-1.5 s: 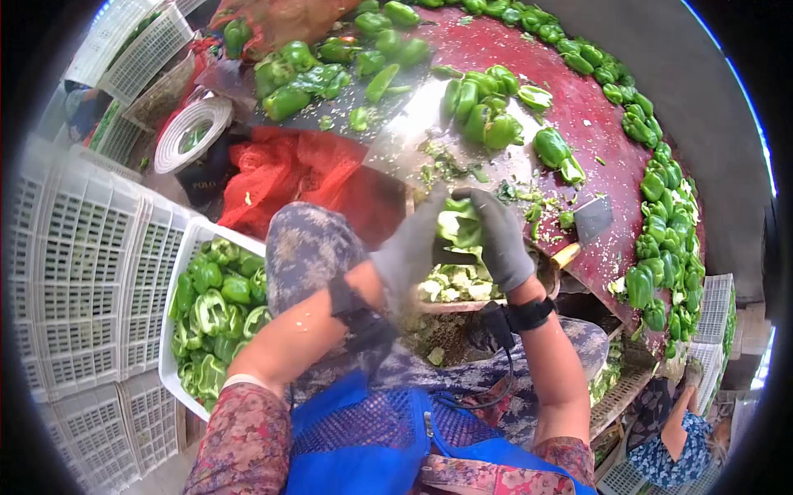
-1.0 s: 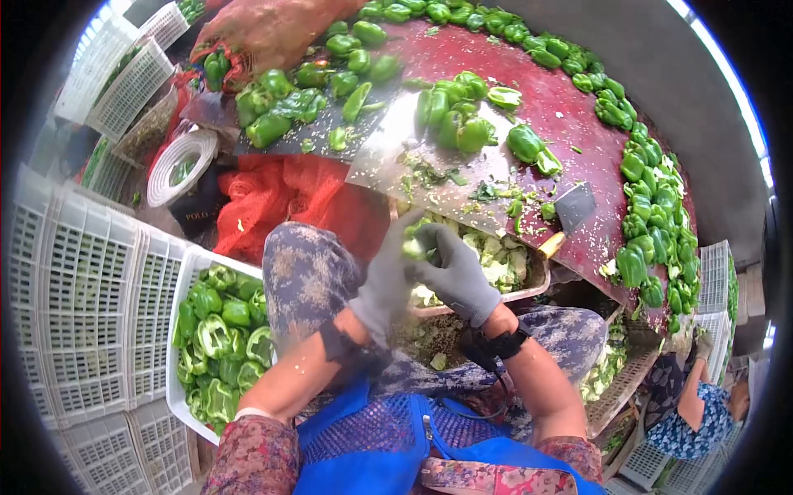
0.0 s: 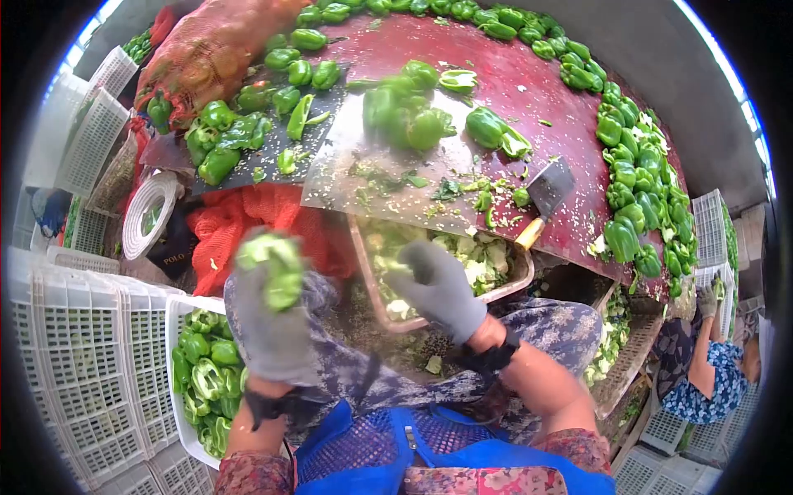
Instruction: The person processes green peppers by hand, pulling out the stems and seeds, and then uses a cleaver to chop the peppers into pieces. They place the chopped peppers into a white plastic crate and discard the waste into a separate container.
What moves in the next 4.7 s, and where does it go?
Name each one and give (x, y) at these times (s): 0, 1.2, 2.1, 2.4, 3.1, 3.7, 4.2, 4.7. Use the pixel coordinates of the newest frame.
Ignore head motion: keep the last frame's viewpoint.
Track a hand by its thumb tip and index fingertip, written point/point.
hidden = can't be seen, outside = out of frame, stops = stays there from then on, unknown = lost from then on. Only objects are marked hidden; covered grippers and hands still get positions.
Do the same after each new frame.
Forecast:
narrow green pepper half: (514, 142) (390, 258) (358, 247) (373, 249) (149, 316) hidden hidden hidden
rounded green pepper half: (484, 126) (484, 126) (484, 126) (484, 126) (477, 121) (435, 155) (371, 230) (374, 258)
left hand: (295, 277)/(281, 243) (405, 289)/(404, 253) (345, 261)/(351, 239) (357, 257)/(363, 239) (155, 321)/(138, 319) (349, 231)/(331, 192) (357, 225)/(381, 205) (375, 255)/(388, 242)
right hand: (392, 282)/(399, 264) (397, 309)/(392, 292) (394, 268)/(400, 264) (383, 277)/(383, 265) (468, 126)/(484, 107) (427, 183)/(431, 166) (382, 268)/(363, 228) (361, 303)/(352, 278)

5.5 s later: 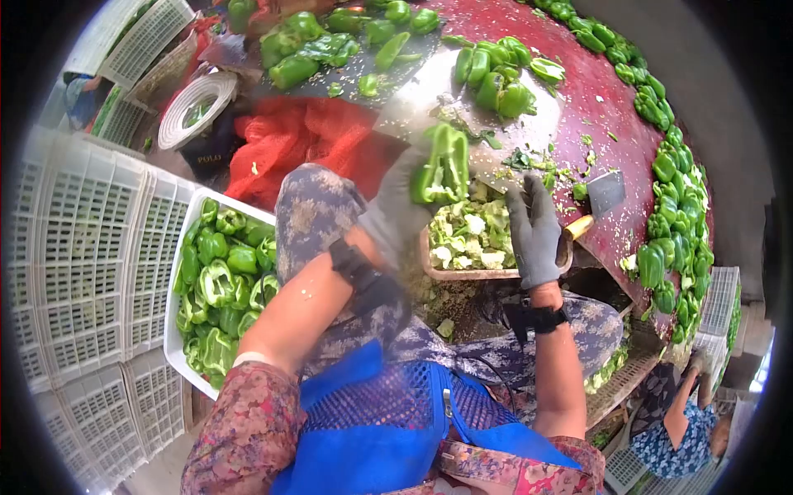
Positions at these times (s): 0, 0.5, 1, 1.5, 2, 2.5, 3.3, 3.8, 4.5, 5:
cleaver with yellow wooden handle: (601, 199) (601, 199) (601, 199) (601, 199) (601, 199) (601, 199) (545, 155) (550, 133) (527, 139) (531, 164)
rounded green pepper half: (441, 166) (411, 194) (229, 248) hidden hidden hidden hidden hidden hidden hidden
large split green bell pepper: (506, 95) (506, 95) (506, 95) (511, 104) (510, 146) (511, 143) (509, 139) (515, 130) (506, 127) (471, 116)
left hand: (429, 142)/(451, 135) (486, 225)/(455, 145) (235, 265)/(210, 243) (253, 161)/(238, 131) (481, 155)/(457, 135) (492, 145)/(476, 131) (501, 142)/(487, 150) (507, 148)/(500, 140) (488, 134)/(481, 123) (445, 102)/(424, 86)
right hand: (511, 195)/(529, 178) (482, 207)/(486, 179) (510, 120)/(529, 104) (515, 124)/(524, 112) (531, 192)/(543, 165) (590, 212)/(588, 211) (541, 196)/(551, 182) (552, 160)/(558, 161) (536, 166)/(542, 164) (536, 190)/(536, 190)

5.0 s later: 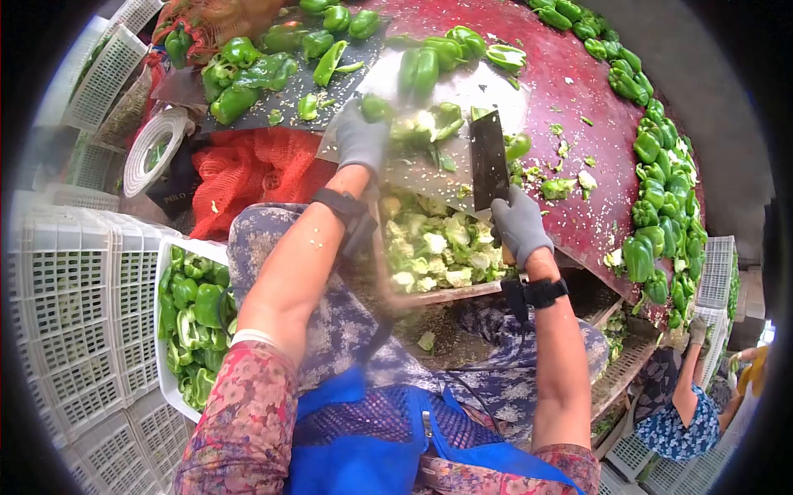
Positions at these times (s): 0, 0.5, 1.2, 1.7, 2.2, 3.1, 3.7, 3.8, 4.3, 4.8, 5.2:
cleaver with yellow wooden handle: (491, 170) (490, 163) (484, 144) (511, 162) (571, 172) (586, 199) (570, 187) (561, 181) (498, 173) (479, 181) (561, 172)
large split green bell pepper: (419, 125) (435, 116) (449, 136) (451, 145) (423, 143) (456, 247) (482, 217) (495, 180) (448, 175) (447, 183) (426, 267)
left hand: (387, 114)/(363, 100) (436, 129)/(413, 93) (444, 125)/(436, 103) (437, 139)/(430, 126) (405, 148)/(415, 134) (440, 240)/(440, 228) (453, 197)/(457, 179) (452, 176)/(459, 160) (434, 170)/(415, 155) (437, 175)/(423, 158) (440, 235)/(437, 214)
right hand: (497, 201)/(498, 199) (496, 206)/(499, 202) (497, 183)/(503, 180) (515, 202)/(511, 198) (562, 218)/(558, 210) (565, 243)/(565, 227) (551, 243)/(558, 227) (542, 236)/(549, 219) (507, 227)/(509, 213) (492, 225)/(496, 217) (554, 212)/(560, 209)

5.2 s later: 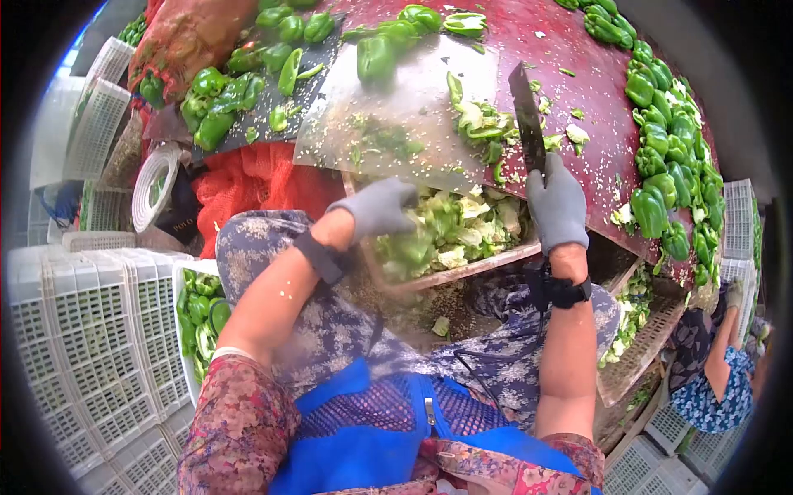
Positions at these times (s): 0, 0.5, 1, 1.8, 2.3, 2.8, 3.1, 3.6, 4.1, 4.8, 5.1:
cleaver with yellow wooden handle: (529, 126) (531, 141) (582, 130) (539, 145) (471, 100) (528, 128) stops
long green bell pepper: (375, 61) (375, 61) (375, 61) (375, 61) (375, 61) (375, 61) (375, 61) (398, 116) (329, 123) (319, 217) (333, 222)
long green pepper half: hidden hidden hidden hidden hidden hidden hidden hidden (398, 116) (417, 143) (417, 143)
left hand: (417, 218)/(413, 197) (450, 118)/(435, 106) (400, 233)/(418, 205) (416, 227)/(424, 195) (385, 189)/(383, 169) (399, 147)/(406, 127) (369, 76)/(354, 57) (369, 110)/(372, 92) (295, 128)/(299, 111) (296, 179)/(322, 188) (317, 185)/(347, 196)
right hand: (532, 172)/(540, 168) (544, 188)/(550, 185) (581, 166)/(587, 159) (562, 187)/(562, 169) (497, 122)/(496, 114) (538, 162)/(533, 154) (541, 156)/(549, 150) (399, 119)/(419, 86) (401, 128)/(391, 92) (322, 252)/(305, 228) (334, 263)/(322, 248)

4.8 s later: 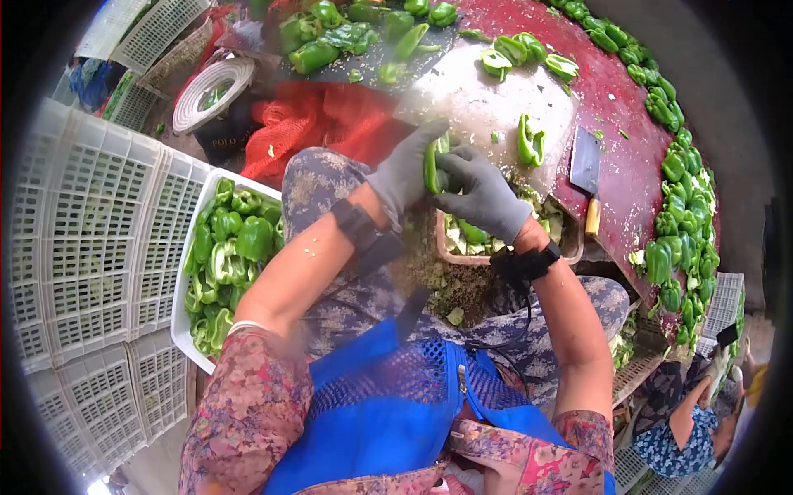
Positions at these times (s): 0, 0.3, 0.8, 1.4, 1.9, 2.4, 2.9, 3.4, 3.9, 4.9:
long green bell pepper: (435, 165) (442, 175) (438, 153) (199, 231) hidden hidden hidden hidden hidden hidden
long green pepper half: (530, 141) (530, 141) (530, 141) (527, 138) (455, 129) (438, 124) (423, 128) (208, 198) hidden hidden
small green pepper piece: (529, 47) (529, 47) (529, 47) (529, 47) (529, 47) (529, 47) (529, 47) (529, 47) (527, 51) (440, 173)
left hand: (442, 121)/(459, 140) (451, 136)/(469, 156) (433, 110)/(457, 130) (200, 224)/(175, 216) (469, 141)/(454, 114) (444, 128)/(450, 129) (423, 123)/(437, 124) (213, 193)/(204, 188) (239, 166)/(206, 151) (432, 175)/(441, 172)
right hand: (439, 191)/(437, 164) (446, 205)/(442, 188) (504, 198)/(516, 189) (535, 136)/(529, 118) (465, 150)/(469, 155) (452, 179)/(444, 154) (453, 165)/(462, 150) (530, 121)/(532, 111) (522, 59)/(525, 54) (436, 234)/(427, 211)

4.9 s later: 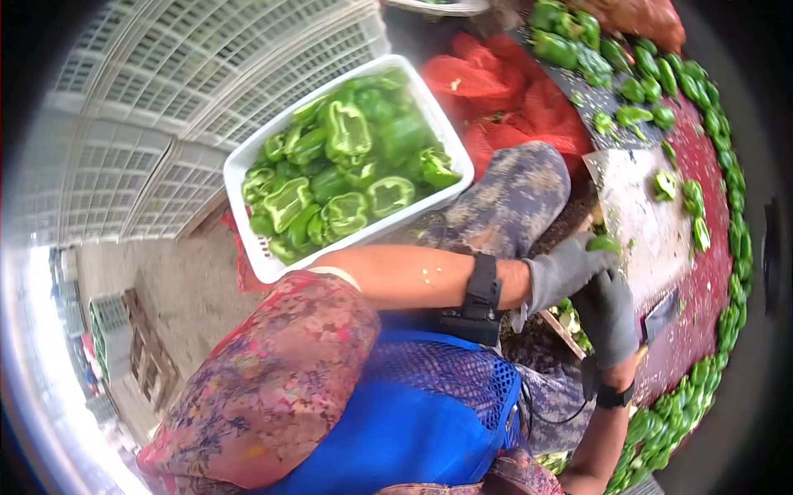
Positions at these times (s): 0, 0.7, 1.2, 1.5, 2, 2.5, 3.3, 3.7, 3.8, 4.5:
small green pepper piece: (603, 246) (323, 180) hidden hidden hidden hidden hidden hidden hidden hidden
glossy green pepper piece: hidden hidden hidden (450, 57) (280, 170) (250, 175) stops
light green pepper piece: hidden hidden hidden hidden hidden (356, 211) (415, 194) (385, 210) (427, 172) hidden
left hand: (615, 252)/(614, 252) (338, 175)/(315, 153) (344, 111)/(326, 108) (428, 105)/(408, 89) (279, 182)/(268, 159) (355, 215)/(348, 212) (415, 240)/(415, 237) (407, 188)/(432, 177) (398, 173)/(420, 163) (307, 167)/(303, 151)
right hand: (572, 289)/(582, 268) (616, 289)/(631, 274) (606, 236)/(615, 217) (594, 160)/(571, 135) (551, 147)/(520, 142) (499, 148)/(473, 152) (434, 199)/(425, 162) (433, 213)/(405, 179) (446, 189)/(426, 146) (435, 177)/(440, 152)

